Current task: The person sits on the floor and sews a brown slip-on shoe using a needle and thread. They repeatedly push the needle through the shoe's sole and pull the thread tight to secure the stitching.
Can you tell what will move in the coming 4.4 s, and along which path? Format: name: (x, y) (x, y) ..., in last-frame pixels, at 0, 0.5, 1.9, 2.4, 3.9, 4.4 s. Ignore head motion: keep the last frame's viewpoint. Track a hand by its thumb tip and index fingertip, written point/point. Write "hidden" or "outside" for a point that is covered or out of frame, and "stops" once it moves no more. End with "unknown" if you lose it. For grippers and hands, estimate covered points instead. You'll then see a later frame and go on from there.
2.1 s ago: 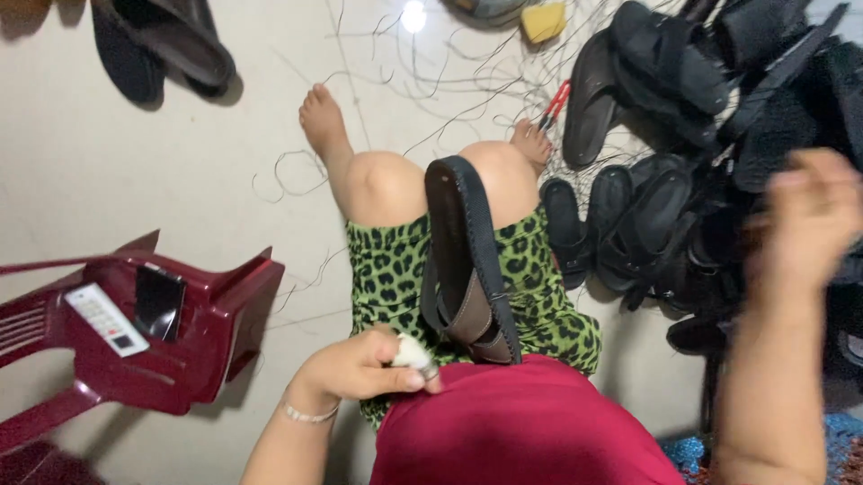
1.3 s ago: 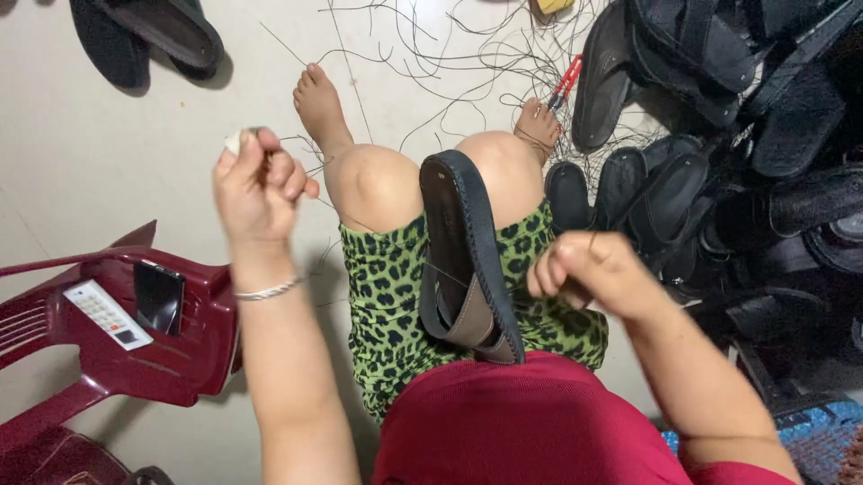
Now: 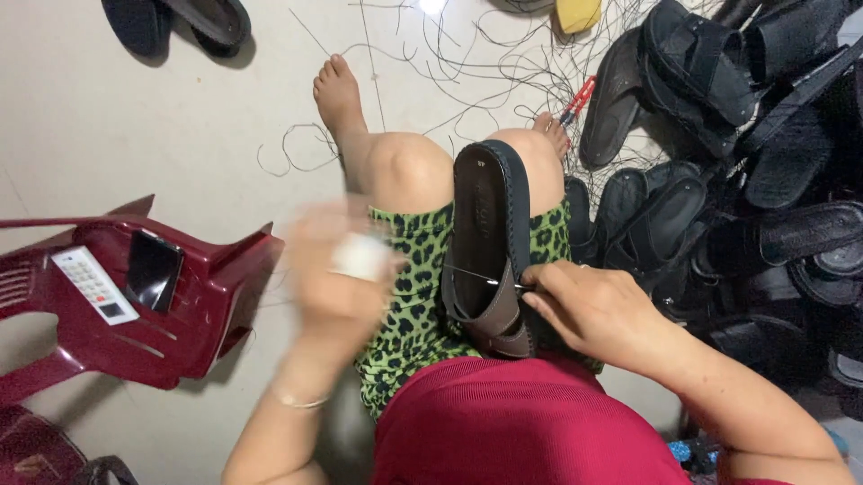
brown slip-on sandal with black sole: (491, 251) (492, 250) (495, 249) (495, 249) (488, 242) (489, 232)
sewing awl needle: (520, 287) (520, 290) hidden hidden (539, 278) (556, 273)
dark sewing thread: (467, 273) (485, 285) (518, 271) (376, 219) hidden hidden
left hand: (475, 297)/(459, 269) (485, 289)/(486, 284) (454, 271)/(458, 259) (327, 217)/(346, 232) (513, 323)/(470, 320) (528, 298)/(502, 317)
right hand: (529, 298)/(527, 280) (531, 305)/(524, 284) (584, 245)/(579, 243) (652, 210)/(648, 195) (554, 290)/(527, 275) (576, 290)/(538, 271)

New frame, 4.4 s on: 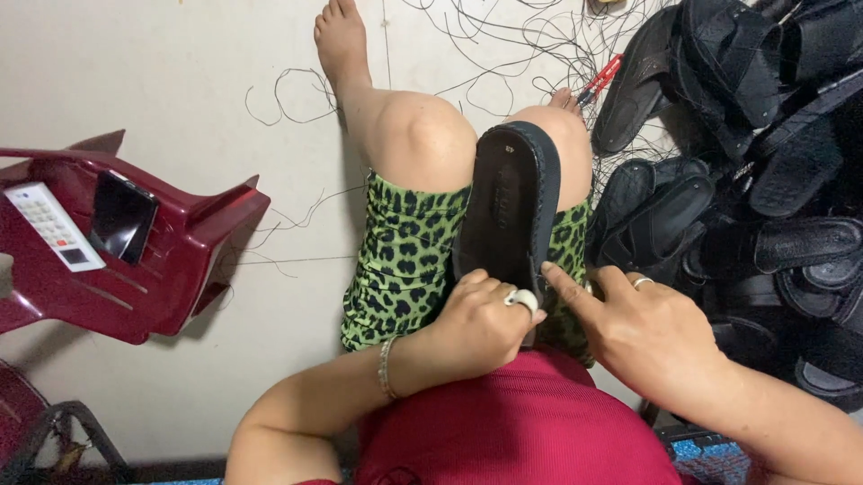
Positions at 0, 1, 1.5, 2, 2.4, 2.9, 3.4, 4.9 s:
sewing awl needle: (573, 284) hidden hidden hidden (687, 278) (663, 264) (630, 245) (531, 276)
dark sewing thread: hidden hidden hidden (487, 263) (476, 269) (485, 260) (483, 255) (506, 273)
left hand: (544, 312)/(512, 326) (508, 283)/(496, 290) (439, 233)/(434, 196) (449, 250)/(450, 227) (437, 283)/(397, 302) (458, 207)/(482, 201) (225, 6)/(266, 21) (494, 313)/(503, 298)
right hand: (593, 305)/(554, 281) (567, 292)/(548, 256) (636, 318)/(635, 346) (591, 337)/(589, 340) (655, 202)/(649, 200) (591, 269)/(587, 234) (604, 254)/(589, 299) (539, 292)/(537, 263)

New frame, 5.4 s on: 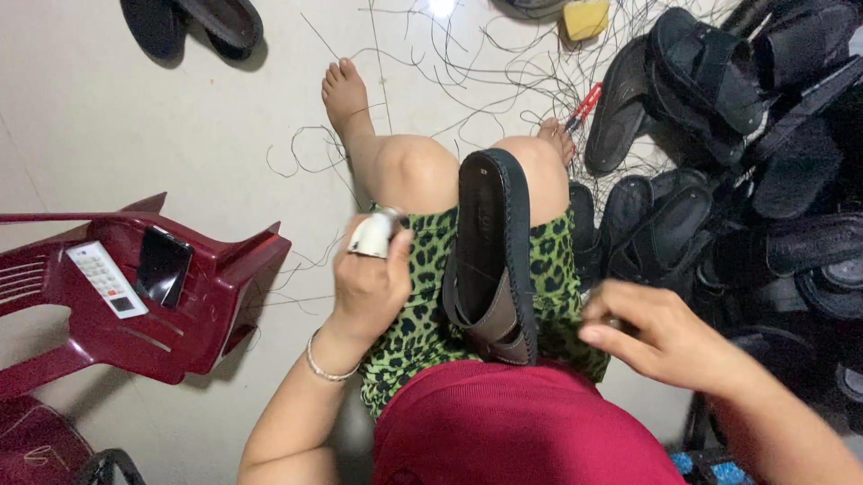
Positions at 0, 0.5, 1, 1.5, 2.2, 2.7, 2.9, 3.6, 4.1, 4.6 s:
sewing awl needle: (596, 307) hidden hidden hidden hidden (543, 287) (556, 287) (535, 280) (616, 286) (598, 269)
dark sewing thread: (475, 279) (487, 284) (465, 270) (468, 286) (466, 270) (478, 273) (483, 274) (499, 277) (482, 273) (475, 265)
left hand: (416, 238)/(415, 225) (476, 286)/(461, 280) (298, 234)/(324, 235) (236, 161)/(282, 179) (457, 267)/(435, 247) (515, 321)/(466, 333) (520, 312)/(485, 326) (469, 304)/(483, 297) (454, 264)/(437, 281) (414, 251)/(403, 214)
right hand: (581, 325)/(587, 328) (562, 270)/(553, 261) (790, 200)/(771, 182) (562, 339)/(537, 349) (561, 299)/(540, 267) (559, 304)/(529, 290) (582, 312)/(529, 279) (536, 297)/(531, 258) (637, 303)/(607, 266) (562, 277)/(558, 280)

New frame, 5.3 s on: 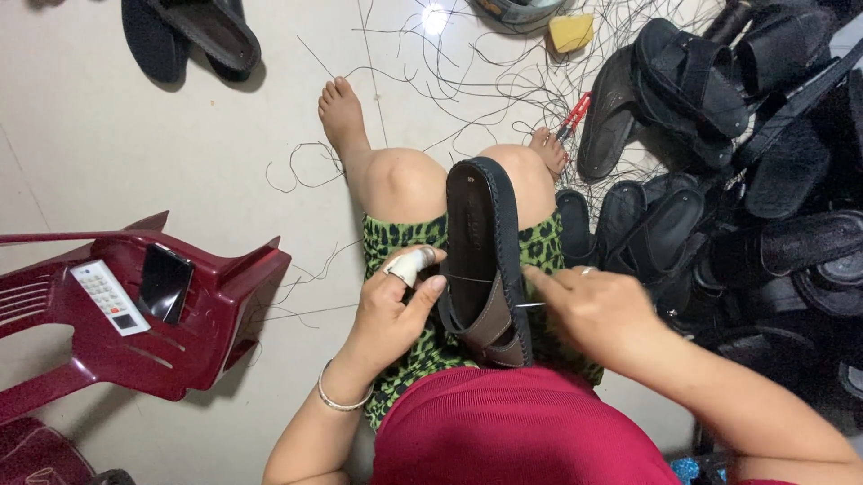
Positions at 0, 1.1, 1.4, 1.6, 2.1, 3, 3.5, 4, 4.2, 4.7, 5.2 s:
sewing awl needle: (542, 304) (610, 243) (631, 225) (605, 243) (543, 286) (507, 282) (611, 277) hidden hidden hidden hidden
dark sewing thread: (469, 279) (451, 299) (460, 285) (457, 279) (466, 275) (481, 279) (476, 276) (506, 276) (514, 277) (459, 277) (452, 279)
left hand: (440, 277)/(439, 255) (252, 99)/(293, 95) (235, 148)/(247, 155) (353, 243)/(344, 232) (502, 314)/(463, 327) (472, 329)/(466, 310) (447, 268)/(445, 270) (478, 291)/(476, 266) (466, 290)/(462, 264) (329, 266)/(351, 279) (272, 158)/(318, 174)
right hand: (550, 294)/(544, 288) (563, 289)/(546, 322) (594, 229)/(599, 199) (584, 293)/(547, 255) (565, 313)/(515, 283) (519, 294)/(516, 272) (629, 293)/(617, 275) (556, 280)/(540, 269) (598, 240)/(598, 236) (654, 214)/(662, 186) (561, 268)/(554, 316)

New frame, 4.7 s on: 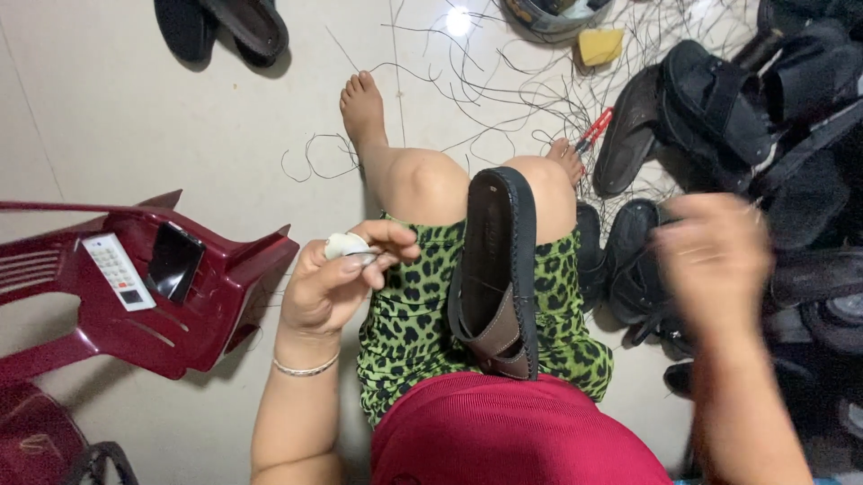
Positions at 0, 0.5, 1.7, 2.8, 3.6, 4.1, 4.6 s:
sewing awl needle: hidden hidden (557, 293) (559, 289) (564, 292) (537, 289) (634, 290)
dark sewing thread: (481, 284) (477, 286) hidden hidden hidden (505, 286) (486, 283)
left hand: (357, 262)/(378, 277) (308, 148)/(352, 168) (521, 329)/(466, 339) (515, 320)/(486, 330) (518, 319)/(499, 338) (478, 315)/(485, 314) (446, 269)/(446, 272)
right hand: (681, 239)/(693, 211) (589, 286)/(576, 333) (566, 306)/(535, 290) (578, 310)/(538, 284) (585, 319)/(541, 284) (543, 302)/(538, 273) (636, 311)/(609, 281)

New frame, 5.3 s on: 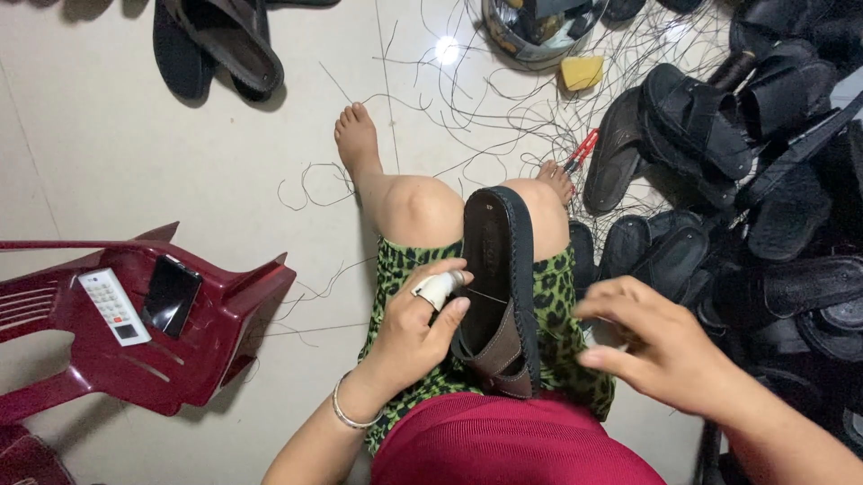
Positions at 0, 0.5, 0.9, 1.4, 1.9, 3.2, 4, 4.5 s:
sewing awl needle: (599, 334) (548, 315) (579, 301) (624, 282) (675, 259) (529, 311) (565, 314) hidden
dark sewing thread: (488, 296) (496, 301) (491, 321) (414, 223) (481, 306) (510, 309) (532, 308) (485, 298)
left hand: (466, 300)/(466, 276) (474, 312)/(475, 291) (428, 378)/(414, 391) (322, 155)/(344, 119) (281, 186)/(287, 193) (495, 323)/(498, 309) (493, 313)/(496, 295) (346, 249)/(357, 269)
right hand: (577, 364)/(570, 330) (572, 318)/(550, 286) unknown

